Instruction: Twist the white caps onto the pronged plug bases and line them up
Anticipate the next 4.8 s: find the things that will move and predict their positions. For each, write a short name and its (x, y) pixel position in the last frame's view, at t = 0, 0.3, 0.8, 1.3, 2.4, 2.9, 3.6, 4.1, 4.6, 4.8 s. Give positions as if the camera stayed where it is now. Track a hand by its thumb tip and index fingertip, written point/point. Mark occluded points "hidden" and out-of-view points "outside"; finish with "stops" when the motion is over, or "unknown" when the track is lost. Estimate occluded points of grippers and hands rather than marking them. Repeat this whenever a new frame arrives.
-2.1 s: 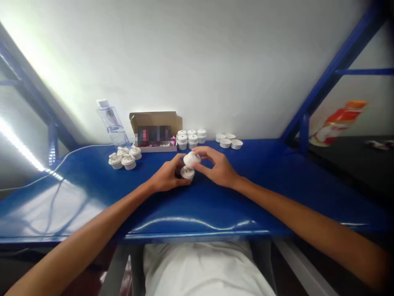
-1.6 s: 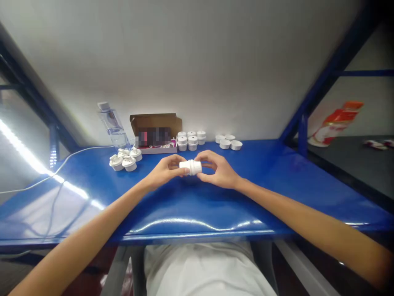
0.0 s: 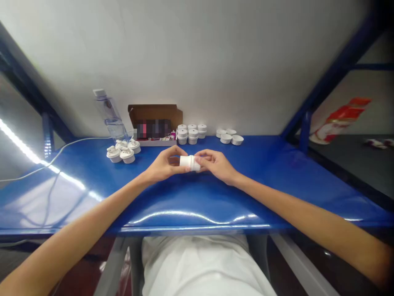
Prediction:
white round cap: (196, 164) (195, 160) (198, 160) (203, 135) stops
white pronged plug base: (185, 163) (184, 161) (188, 162) (203, 142) stops
white round cap: (226, 139) (226, 139) (226, 139) (226, 139) (208, 156) (198, 153) (197, 160) stops
white pronged plug base: (134, 146) (134, 146) (134, 146) (134, 146) (145, 146) (194, 168) (184, 163) stops
left hand: (192, 170)/(186, 160) (191, 161)/(186, 160) (193, 170)/(191, 161) (190, 174)/(188, 173) (151, 149)/(151, 143) (187, 167)/(189, 152) (191, 170)/(189, 161) stops
right hand: (195, 162)/(194, 160) (194, 166)/(193, 156) (198, 157)/(196, 154) (205, 140)/(208, 139) (205, 152)/(205, 149) (197, 159)/(196, 152) (199, 169)/(193, 156) (195, 155)/(194, 162) (196, 162)/(193, 146) (194, 165)/(190, 149)

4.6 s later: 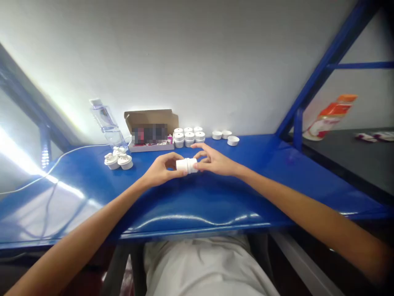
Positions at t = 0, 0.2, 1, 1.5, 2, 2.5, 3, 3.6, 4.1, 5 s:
white round cap: (193, 165) (193, 166) (192, 163) (194, 161) (211, 143) (209, 129) stops
white pronged plug base: (182, 166) (182, 166) (181, 164) (184, 162) (210, 151) (209, 136) stops
white round cap: (217, 135) (217, 135) (217, 135) (217, 135) (217, 135) (217, 135) (218, 133) (219, 134) (219, 133) (211, 144)
white pronged plug base: (125, 162) (125, 162) (125, 162) (125, 162) (125, 162) (125, 162) (137, 160) (150, 159) (154, 163) (160, 162)
left hand: (188, 175)/(185, 164) (188, 175)/(185, 164) (188, 174)/(184, 161) (186, 171)/(185, 161) (177, 161)/(175, 158) (172, 159)/(171, 158) (144, 153)/(139, 147) (159, 160)/(160, 153) (157, 167)/(163, 159) (162, 167)/(168, 157)
right hand: (193, 165)/(190, 150) (192, 168)/(187, 153) (192, 164)/(191, 158) (192, 163)/(189, 163) (207, 149)/(209, 142) (210, 150)/(207, 138) (210, 148)/(210, 134) (215, 144)/(218, 131) (212, 146)/(211, 136) (207, 151)/(206, 141)

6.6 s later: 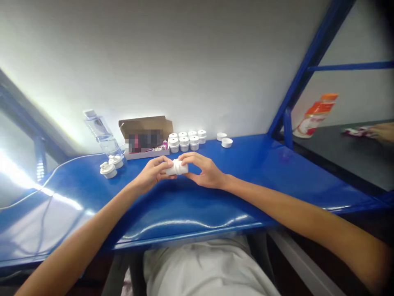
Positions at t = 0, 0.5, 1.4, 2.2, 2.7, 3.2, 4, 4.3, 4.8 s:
white round cap: (182, 167) (182, 166) (183, 165) (188, 168) (210, 146) (204, 138) stops
white pronged plug base: (171, 169) (170, 168) (174, 167) (177, 170) (208, 153) (204, 146) stops
white round cap: (227, 142) (227, 142) (227, 142) (227, 142) (227, 142) (227, 142) (190, 153) (180, 167) (184, 161)
white pronged plug base: (116, 161) (116, 161) (116, 161) (116, 161) (116, 161) (117, 158) (178, 172) (179, 176) (173, 164)
white pronged plug base: (108, 170) (108, 170) (108, 170) (108, 170) (108, 170) (111, 172) (165, 174) (164, 178) (164, 178)
left hand: (173, 164)/(172, 166) (173, 162)/(171, 167) (179, 173)/(174, 165) (183, 175)/(176, 168) (149, 153)/(146, 152) (128, 162)/(116, 156) (180, 177)/(179, 164) (181, 178)/(179, 166) (179, 170)/(174, 159)
right hand: (185, 174)/(180, 166) (186, 173)/(179, 169) (181, 168)/(183, 159) (184, 162)/(185, 170) (205, 148)/(207, 140) (206, 154)/(205, 148) (190, 155)/(187, 149) (180, 168)/(177, 164) (186, 169)/(183, 156)

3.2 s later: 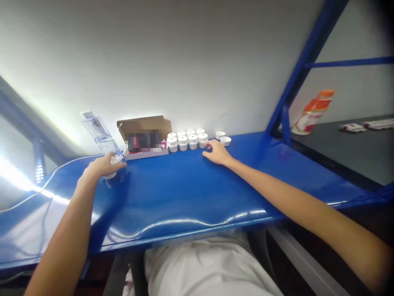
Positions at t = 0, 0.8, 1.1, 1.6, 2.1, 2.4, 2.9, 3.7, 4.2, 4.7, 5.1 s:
white round cap: (225, 141) (188, 153) (178, 166) (182, 161) (183, 161) (183, 162) (183, 162) (183, 165) stops
white pronged plug base: (116, 160) (176, 172) (177, 175) (170, 164) (171, 164) (172, 163) (171, 163) (172, 166) (170, 165) stops
white pronged plug base: (110, 173) (162, 174) (162, 178) stops
left hand: (128, 163)/(115, 157) (179, 177)/(178, 164) (180, 178)/(178, 166) (177, 169)/(173, 159) (176, 170)/(174, 158) (177, 172)/(175, 160) (176, 170)/(173, 158) (177, 174)/(174, 162) (177, 171)/(171, 160) (175, 171)/(170, 161) (172, 158)/(171, 163)
right hand: (205, 153)/(204, 147) (188, 154)/(186, 149) (179, 168)/(175, 163) (185, 168)/(182, 156) (183, 163)/(183, 161) (184, 153)/(185, 169) (182, 168)/(182, 157) (180, 165)/(182, 163) (181, 172)/(179, 158) (182, 174)/(177, 161) (186, 175)/(175, 170)

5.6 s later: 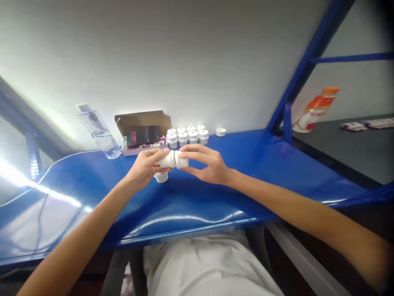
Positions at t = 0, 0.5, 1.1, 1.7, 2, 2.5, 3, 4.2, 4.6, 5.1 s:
white round cap: (182, 160) (179, 161) (185, 161) (183, 159) (184, 159) (213, 141) (211, 127) stops
white pronged plug base: (167, 160) (166, 162) (172, 162) (173, 159) (174, 159) (211, 147) (211, 135) stops
white round cap: (220, 132) (220, 132) (220, 132) (220, 132) (220, 132) (220, 132) (220, 132) (180, 165) (181, 165) (184, 162)
white pronged plug base: (161, 176) (161, 176) (161, 176) (161, 176) (161, 176) (161, 176) (160, 173) (176, 173) (176, 171) (172, 164)
left hand: (169, 151)/(172, 156) (172, 153)/(171, 161) (181, 171)/(177, 157) (175, 158)/(173, 151) (175, 160)/(173, 149) (176, 167)/(172, 160) (169, 176)/(168, 162) (187, 180)/(179, 161) (185, 178)/(174, 158) (181, 170)/(175, 160)
right hand: (184, 169)/(178, 159) (184, 171)/(177, 161) (185, 153)/(181, 161) (184, 155)/(182, 153) (185, 154)/(182, 155) (208, 142)/(213, 138) (213, 144)/(210, 134) (183, 160)/(178, 158) (185, 173)/(180, 160) (189, 171)/(183, 158)

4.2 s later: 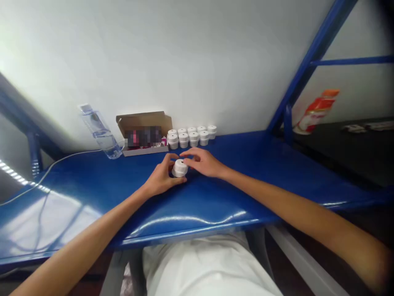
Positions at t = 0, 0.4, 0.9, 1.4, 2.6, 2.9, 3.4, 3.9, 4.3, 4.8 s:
white round cap: (181, 166) (182, 165) (185, 163) (184, 165) (188, 161) (192, 161) (216, 134) stops
white pronged plug base: (177, 173) (178, 172) (173, 165) (172, 166) (177, 163) (182, 163) (216, 141) stops
left hand: (187, 181)/(180, 161) (186, 179)/(175, 159) (182, 171)/(176, 161) (180, 167)/(175, 164) (179, 171)/(183, 159) (177, 171)/(188, 164) (180, 174)/(180, 171) (179, 174)/(174, 157) (180, 177)/(176, 158) (181, 178)/(176, 159)
right hand: (184, 161)/(179, 158) (185, 174)/(181, 161) (190, 172)/(184, 158) (190, 172)/(181, 163) (186, 152)/(184, 164) (186, 152)/(188, 163) (214, 140)/(219, 136) (198, 156)/(196, 150) (192, 170)/(185, 154) (192, 170)/(185, 154)

